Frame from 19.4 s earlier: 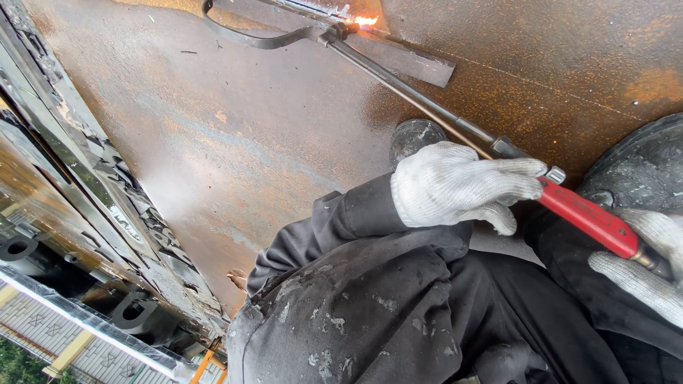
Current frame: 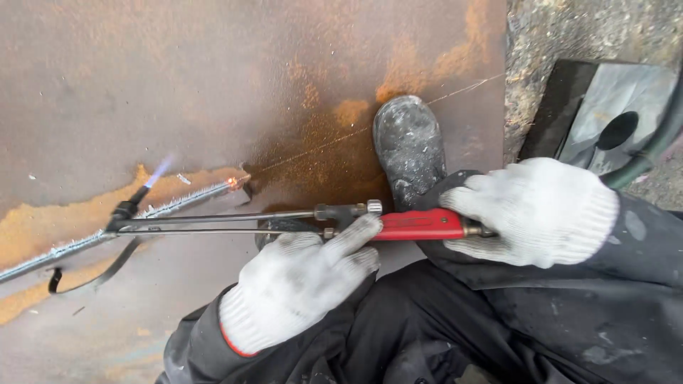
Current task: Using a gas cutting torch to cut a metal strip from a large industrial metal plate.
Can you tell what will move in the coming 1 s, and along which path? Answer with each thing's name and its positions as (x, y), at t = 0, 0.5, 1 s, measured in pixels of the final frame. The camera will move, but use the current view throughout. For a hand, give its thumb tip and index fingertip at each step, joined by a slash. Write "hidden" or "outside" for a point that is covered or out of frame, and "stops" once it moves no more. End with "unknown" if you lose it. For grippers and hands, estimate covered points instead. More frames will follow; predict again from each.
left hand: (349, 275)/(363, 256) (187, 278)/(157, 276) (162, 247)/(160, 242)

